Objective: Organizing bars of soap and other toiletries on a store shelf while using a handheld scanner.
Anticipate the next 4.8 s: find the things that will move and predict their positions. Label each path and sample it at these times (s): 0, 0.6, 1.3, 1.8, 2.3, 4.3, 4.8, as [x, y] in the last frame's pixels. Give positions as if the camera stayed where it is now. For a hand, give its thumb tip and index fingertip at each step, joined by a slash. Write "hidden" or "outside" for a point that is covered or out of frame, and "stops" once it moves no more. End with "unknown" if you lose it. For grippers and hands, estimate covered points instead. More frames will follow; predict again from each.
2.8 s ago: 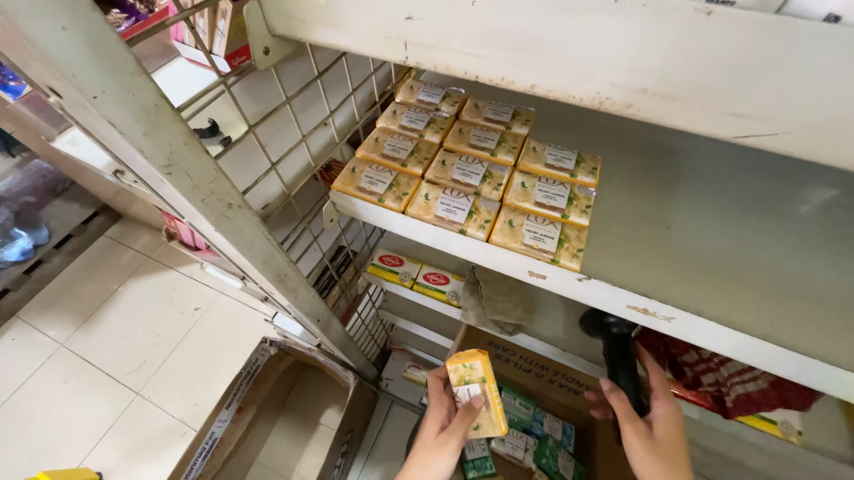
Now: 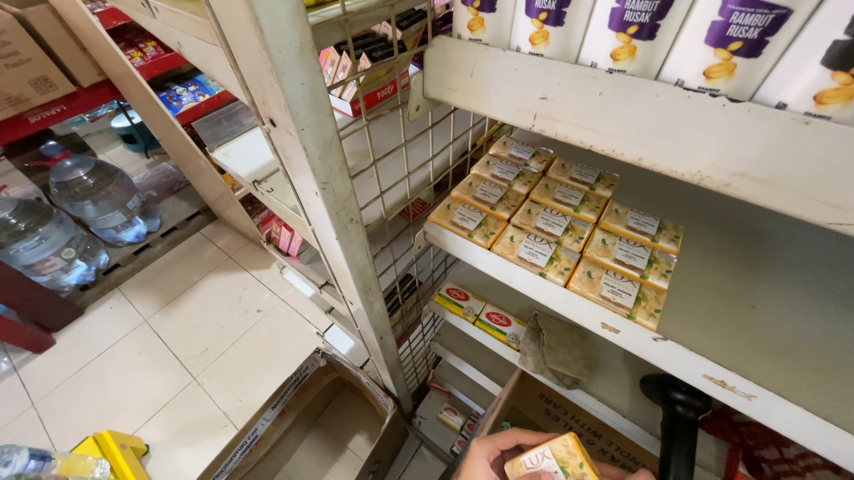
yellow Lux soap bar: [551, 463] [555, 469] [769, 235] [676, 222] [680, 218] [673, 218] [673, 218]
left hand: [547, 471]/[552, 438] [543, 463]/[550, 422] [685, 290]/[681, 242] [671, 296]/[671, 240] [672, 300]/[675, 246] unknown

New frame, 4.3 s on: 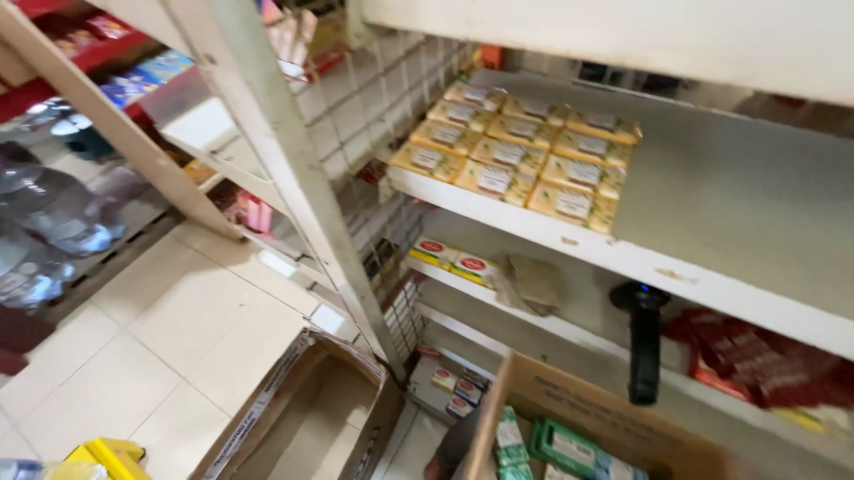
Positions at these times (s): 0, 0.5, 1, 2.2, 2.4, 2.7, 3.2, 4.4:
black handheld barcode scanner: [643, 331] [643, 331] [638, 343] [578, 412] [573, 415] [594, 343] [639, 326] [653, 345]
yellow Lux soap bar: hidden [525, 452] [502, 428] [501, 395] [501, 396] [497, 392] [508, 395] [522, 381]

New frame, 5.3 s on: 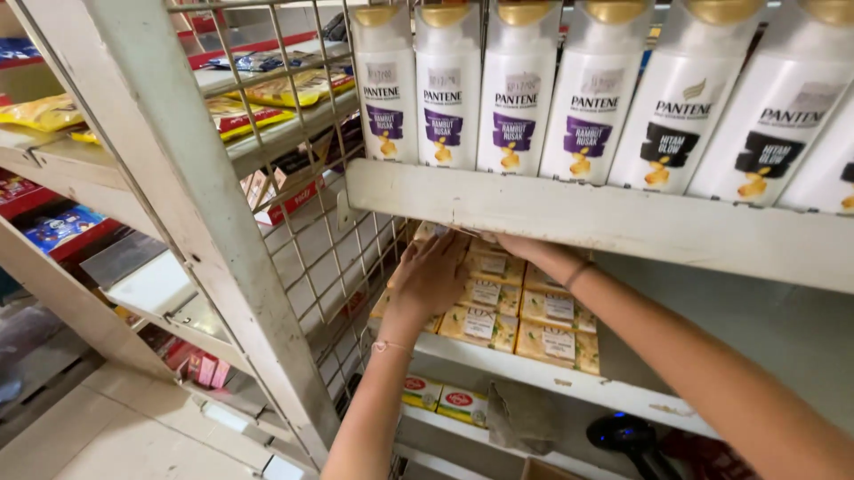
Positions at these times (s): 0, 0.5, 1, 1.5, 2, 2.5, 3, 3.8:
yellow Lux soap bar: [432, 231] [436, 233] [433, 242] [433, 237] [450, 232] stops
left hand: [467, 265]/[463, 238] [462, 262]/[458, 236] [466, 268]/[459, 238] [465, 269]/[459, 245] [436, 304]/[443, 299] outside outside outside
right hand: [474, 221]/[481, 213] [471, 218]/[474, 193] [473, 231]/[473, 203] [460, 219]/[460, 202] [577, 358]/[556, 341] outside outside outside

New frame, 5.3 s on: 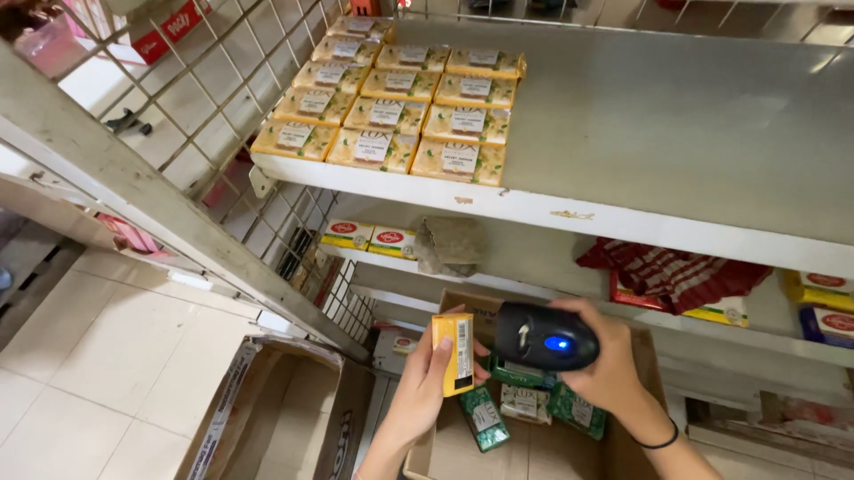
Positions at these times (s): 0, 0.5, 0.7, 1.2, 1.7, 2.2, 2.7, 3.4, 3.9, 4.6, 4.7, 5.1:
black handheld barcode scanner: [550, 337] [544, 362] [550, 359] [557, 308] [570, 265] [591, 289] stops
yellow Lux soap bar: [454, 353] [455, 351] [458, 353] [465, 353] [467, 366] [468, 339] [579, 158] [605, 138] [596, 157] [573, 176] [572, 174] [562, 179]
left hand: [446, 336]/[464, 312] [446, 332]/[466, 308] [452, 334]/[470, 311] [460, 339]/[473, 311] [487, 366]/[463, 310] [483, 341]/[448, 303] [514, 238]/[488, 159] [516, 229]/[503, 166] [511, 224]/[499, 165] [513, 226]/[499, 169] [513, 227]/[501, 167] [529, 231]/[538, 176]
right hand: [556, 353]/[556, 310] [541, 369]/[546, 329] [540, 363]/[551, 325] [565, 330]/[568, 285] [570, 291]/[593, 234] [496, 373]/[497, 309] [622, 150]/[595, 140] [612, 176]/[619, 96] [596, 188]/[614, 114] [573, 208]/[574, 168] [568, 208]/[569, 163] [535, 99]/[540, 68]

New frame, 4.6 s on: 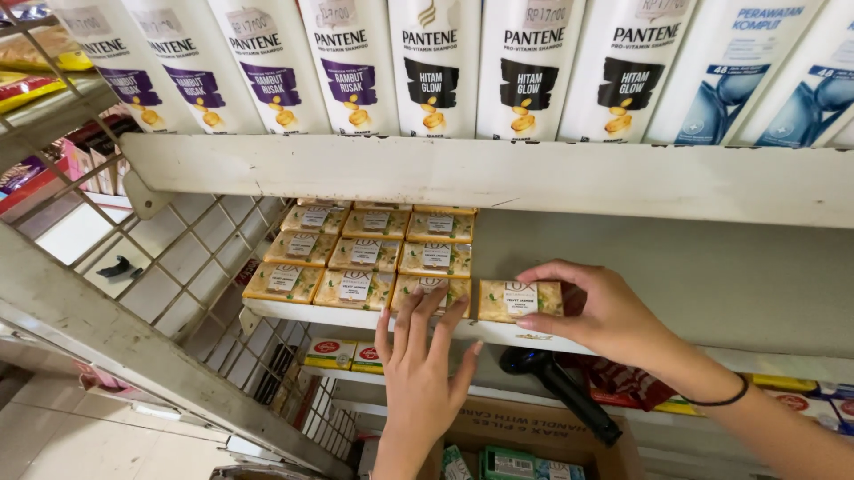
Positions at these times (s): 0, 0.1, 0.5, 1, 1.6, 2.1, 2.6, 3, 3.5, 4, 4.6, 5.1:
yellow Lux soap bar: [444, 209] [444, 209] [444, 209] [447, 209] [518, 235] [508, 263] [513, 261] [508, 264] [499, 263] stops
left hand: [477, 344]/[459, 298] [476, 345]/[460, 298] [490, 350]/[490, 306] [483, 352]/[488, 309] [482, 285]/[463, 238] [473, 261]/[453, 222] [444, 249]/[445, 235] [358, 257]/[375, 239] [405, 307]/[414, 285] [404, 308]/[416, 291] [407, 419]/[395, 379] [448, 455]/[443, 415]
right hand: [524, 325]/[521, 286] [520, 326]/[516, 285] [483, 227]/[484, 201] [486, 211]/[486, 181] [521, 248]/[510, 233] [512, 280]/[501, 269] [499, 222]/[495, 211] [482, 234]/[482, 211] [533, 293]/[517, 261] [536, 303]/[520, 273] [552, 469]/[531, 436] outside

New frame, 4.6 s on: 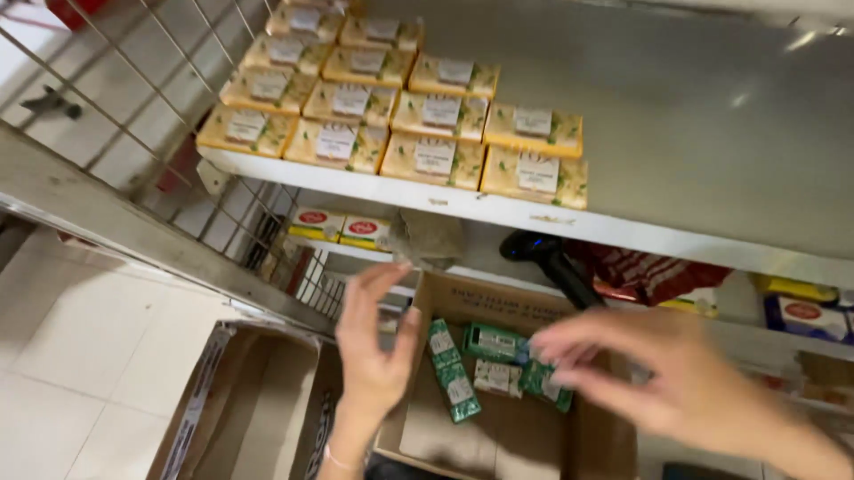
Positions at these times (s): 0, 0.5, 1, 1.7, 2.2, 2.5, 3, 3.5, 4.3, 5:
black handheld barcode scanner: [558, 271] [558, 271] [558, 271] [558, 271] [558, 271] [558, 271] [566, 283] [532, 453] [575, 320] [567, 289]
green Lux soap bar: [458, 392] [466, 410] [471, 418] [501, 417] [486, 408] [485, 408] [480, 409] [430, 407] [454, 389] [490, 390]
left hand: [408, 309]/[397, 266] [447, 346]/[446, 307] [454, 351]/[442, 301] [480, 370]/[513, 368] [472, 366]/[497, 361] [473, 370]/[495, 361] [464, 370]/[487, 358] [407, 388]/[461, 350] [436, 366]/[459, 346] [483, 396]/[453, 379]
right hand: [562, 372]/[543, 337] [456, 407]/[461, 388] [462, 416]/[460, 375] [565, 343]/[571, 329] [599, 274]/[624, 248] [604, 268]/[632, 252] [566, 307]/[588, 278] [565, 474]/[554, 427] [575, 373]/[595, 329] [565, 316]/[585, 280]

